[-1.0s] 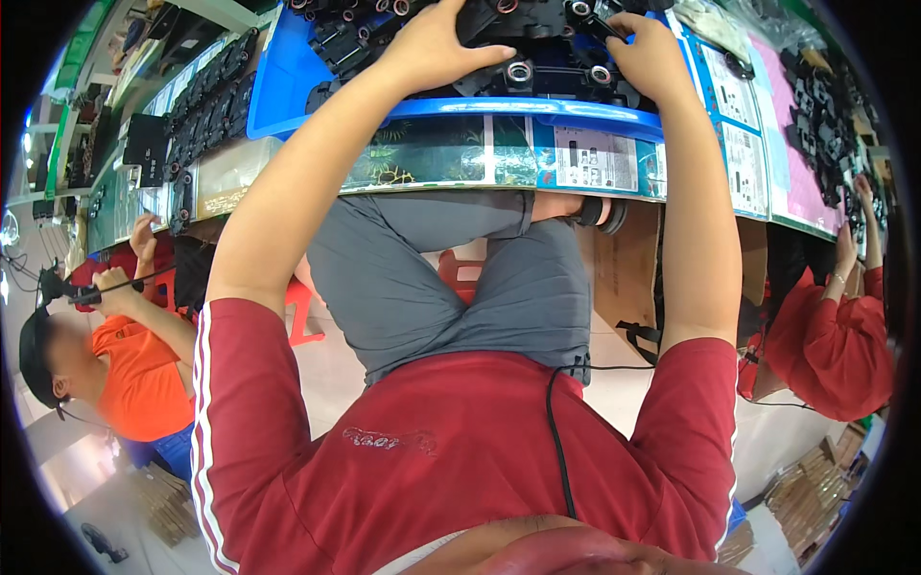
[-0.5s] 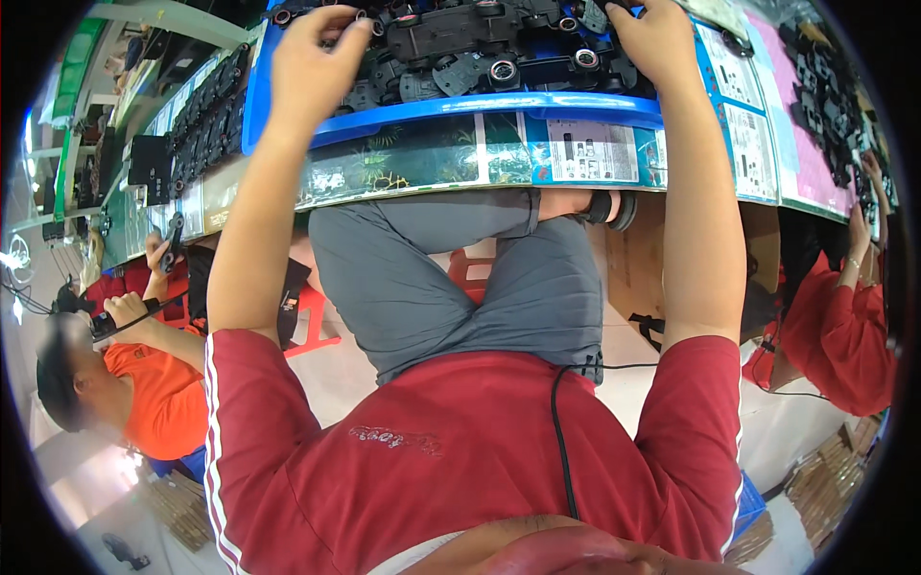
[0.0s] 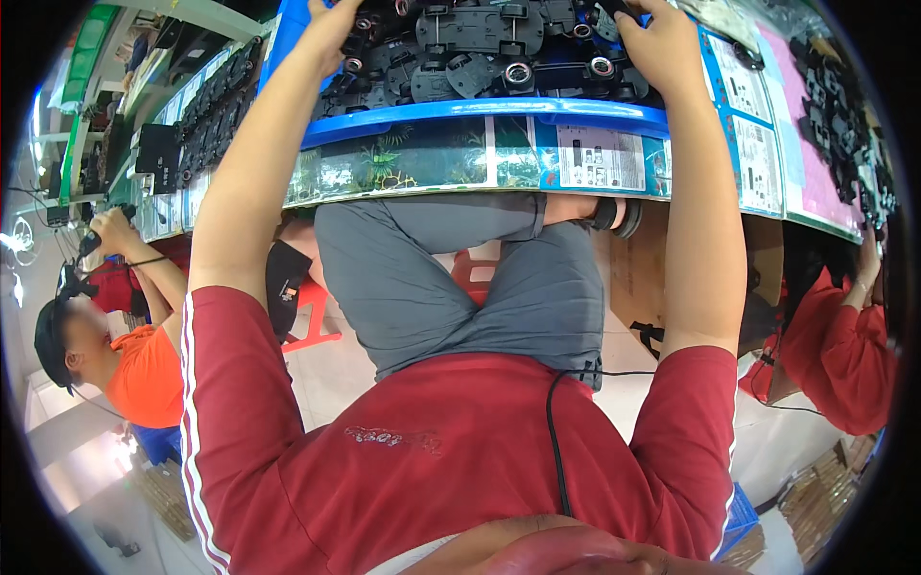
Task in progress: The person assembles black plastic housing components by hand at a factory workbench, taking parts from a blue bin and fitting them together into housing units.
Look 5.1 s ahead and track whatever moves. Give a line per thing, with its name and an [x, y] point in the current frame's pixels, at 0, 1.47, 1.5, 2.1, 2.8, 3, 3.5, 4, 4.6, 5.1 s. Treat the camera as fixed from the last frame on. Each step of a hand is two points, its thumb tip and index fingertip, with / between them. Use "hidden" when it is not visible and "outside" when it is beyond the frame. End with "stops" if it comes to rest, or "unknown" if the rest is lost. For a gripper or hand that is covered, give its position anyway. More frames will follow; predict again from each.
black plastic toy car chassis: hidden [533, 200] [535, 200] [521, 244] [816, 150] hidden hidden hidden hidden hidden
black plastic toy car chassis: hidden [784, 145] [784, 145] [784, 145] [784, 145] [790, 142] [787, 140] [687, 193] [283, 222] [192, 223]
left hand: outside [498, 198]/[510, 175] [504, 205]/[511, 178] [502, 217]/[509, 218] [459, 152]/[458, 141] [464, 156]/[462, 141] [464, 156]/[463, 142] [558, 278]/[557, 253] [337, 217]/[327, 193] [201, 231]/[200, 230]
right hand: [616, 10]/outside [575, 201]/[568, 183] [582, 201]/[589, 175] [571, 266]/[544, 225] [807, 173]/[820, 163] [795, 156]/[808, 147] [790, 157]/[801, 140] [697, 239]/[715, 214] [522, 270]/[538, 272] [530, 248]/[538, 251]

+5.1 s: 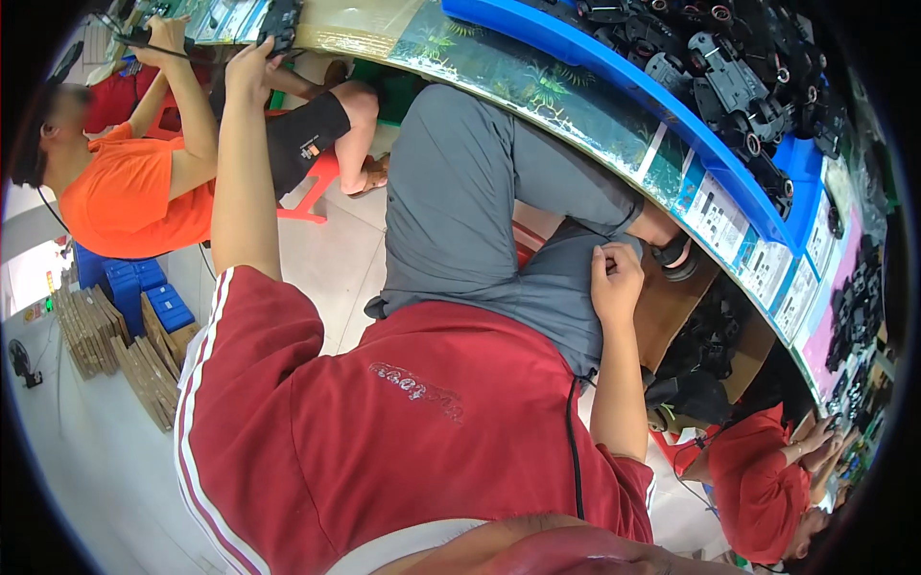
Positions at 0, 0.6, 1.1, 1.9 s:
left hand: [275, 38]/[273, 37] [307, 51]/[311, 53] [465, 87]/[463, 84] [456, 90]/[452, 86]
right hand: [602, 248]/[606, 255] [611, 253]/[613, 258] [788, 214]/[802, 205] [800, 301]/[810, 305]

